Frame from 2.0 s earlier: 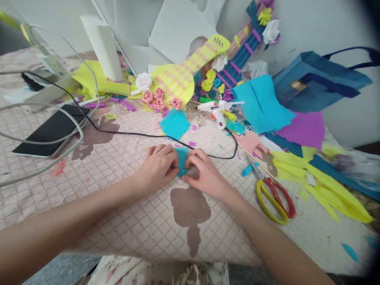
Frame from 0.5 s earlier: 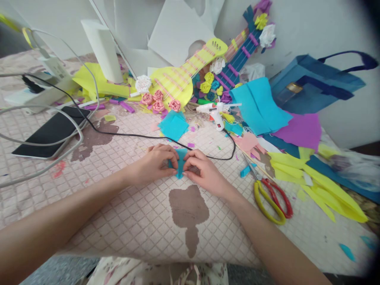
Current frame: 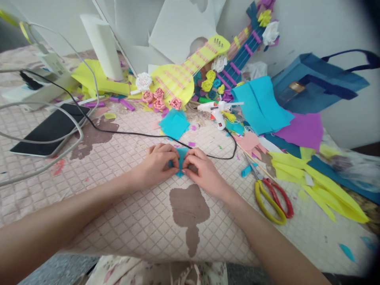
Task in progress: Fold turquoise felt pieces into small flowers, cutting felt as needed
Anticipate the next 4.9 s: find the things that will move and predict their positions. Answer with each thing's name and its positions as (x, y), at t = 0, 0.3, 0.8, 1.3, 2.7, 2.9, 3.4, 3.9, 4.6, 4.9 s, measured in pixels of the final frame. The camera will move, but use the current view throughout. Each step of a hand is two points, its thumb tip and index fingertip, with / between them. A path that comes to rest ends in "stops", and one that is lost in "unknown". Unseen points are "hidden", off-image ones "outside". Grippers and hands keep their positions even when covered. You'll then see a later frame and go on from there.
left hand: (176, 168)/(175, 170) (175, 168)/(175, 169) (176, 168)/(175, 170) (175, 168)/(176, 167) (177, 169)/(177, 169) (178, 169)/(177, 169) (173, 165)/(175, 165) (180, 167)/(178, 153) stops
right hand: (184, 170)/(185, 171) (185, 170)/(186, 171) (185, 170)/(186, 171) (185, 169)/(185, 170) (183, 171)/(184, 169) (182, 171)/(184, 168) (180, 173)/(182, 168) (182, 171)/(183, 165) (192, 166)/(187, 163) (183, 172)/(185, 162)

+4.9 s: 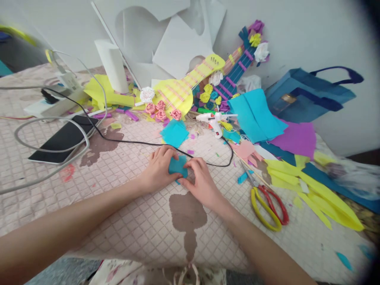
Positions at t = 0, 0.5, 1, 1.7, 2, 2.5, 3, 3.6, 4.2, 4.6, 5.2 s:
small turquoise felt piece: (178, 166) (178, 167) (178, 169) (180, 154) (182, 150) (182, 171) (184, 175) (184, 168) (183, 172) stops
left hand: (179, 173)/(177, 161) (174, 174)/(176, 155) (175, 160)/(174, 155) (178, 153)/(177, 153) (174, 149)/(182, 148) (179, 157)/(176, 148) (182, 172)/(181, 169) (179, 174)/(184, 171) (177, 183)/(178, 180) (175, 180)/(173, 182) (176, 177)/(175, 180)
right hand: (182, 179)/(184, 169) (180, 180)/(183, 169) (192, 164)/(190, 161) (188, 166)/(192, 151) (198, 159)/(190, 156) (190, 168)/(193, 165) (192, 169)/(186, 160) (196, 184)/(189, 175) (193, 184)/(189, 183) (193, 183)/(191, 185) (192, 181)/(192, 183)

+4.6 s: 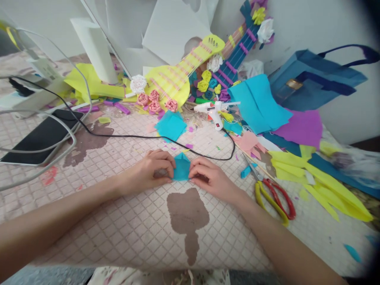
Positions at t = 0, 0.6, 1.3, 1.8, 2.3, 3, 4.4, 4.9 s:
left hand: (173, 178)/(171, 180) (174, 175)/(173, 178) (174, 173)/(176, 176) (174, 173)/(174, 177) (171, 174)/(174, 176) (176, 172)/(176, 174) stops
right hand: (193, 180)/(191, 183) (192, 178)/(191, 181) (190, 178)/(189, 179) (189, 177)/(188, 180) (189, 176)/(188, 179) (188, 175)/(188, 177) stops

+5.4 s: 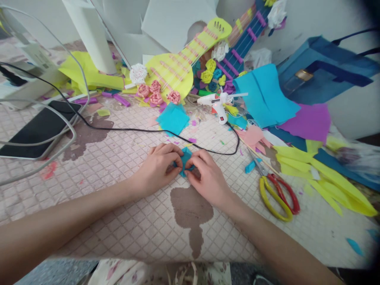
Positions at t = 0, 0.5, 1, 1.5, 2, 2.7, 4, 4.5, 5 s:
left hand: (178, 167)/(180, 170) (179, 170)/(180, 170) (183, 178)/(181, 169) (178, 168)/(180, 169) (178, 166)/(180, 169) (178, 166)/(180, 169) (181, 176)/(180, 169) (177, 170)/(176, 173) (175, 169)/(175, 174)
right hand: (189, 171)/(188, 171) (191, 173)/(188, 171) (193, 170)/(188, 166) (192, 169)/(190, 171) (191, 169)/(190, 171) (189, 171)/(188, 171) (192, 172)/(190, 172) (197, 173)/(192, 175) (194, 171)/(193, 173)

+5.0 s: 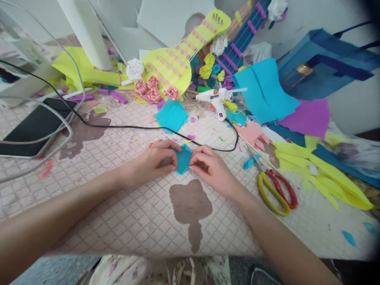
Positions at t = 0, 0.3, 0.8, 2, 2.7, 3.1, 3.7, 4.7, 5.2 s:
left hand: (174, 166)/(174, 171) (176, 164)/(177, 167) (173, 166)/(174, 170) (175, 164)/(175, 167) (177, 164)/(178, 166) (178, 163)/(178, 166) (178, 164)/(180, 165) (179, 166)/(179, 166) (181, 183)/(178, 167)
right hand: (193, 168)/(191, 170) (190, 167)/(190, 169) (193, 173)/(188, 175) (193, 168)/(192, 168) (192, 167)/(191, 169) (190, 166)/(189, 169) (190, 166)/(189, 169) (189, 167)/(187, 169) (184, 179)/(187, 168)

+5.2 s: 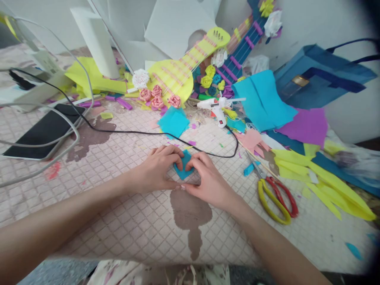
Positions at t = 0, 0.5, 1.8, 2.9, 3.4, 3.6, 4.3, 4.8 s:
small turquoise felt piece: (183, 165) (183, 163) (183, 163) (186, 164) (186, 167) (186, 168) (190, 161) (188, 162)
left hand: (181, 188)/(178, 172) (182, 181)/(179, 173) (183, 170)/(180, 156) (186, 167)/(179, 148) (182, 155)/(181, 155) (182, 156)/(183, 156) (187, 171)/(190, 156) (180, 168)/(183, 159)
right hand: (185, 184)/(187, 173) (185, 176)/(186, 173) (195, 169)/(191, 159) (200, 156)/(193, 153) (199, 160)/(192, 160) (198, 155)/(195, 154) (202, 152)/(205, 158) (199, 160)/(203, 160)

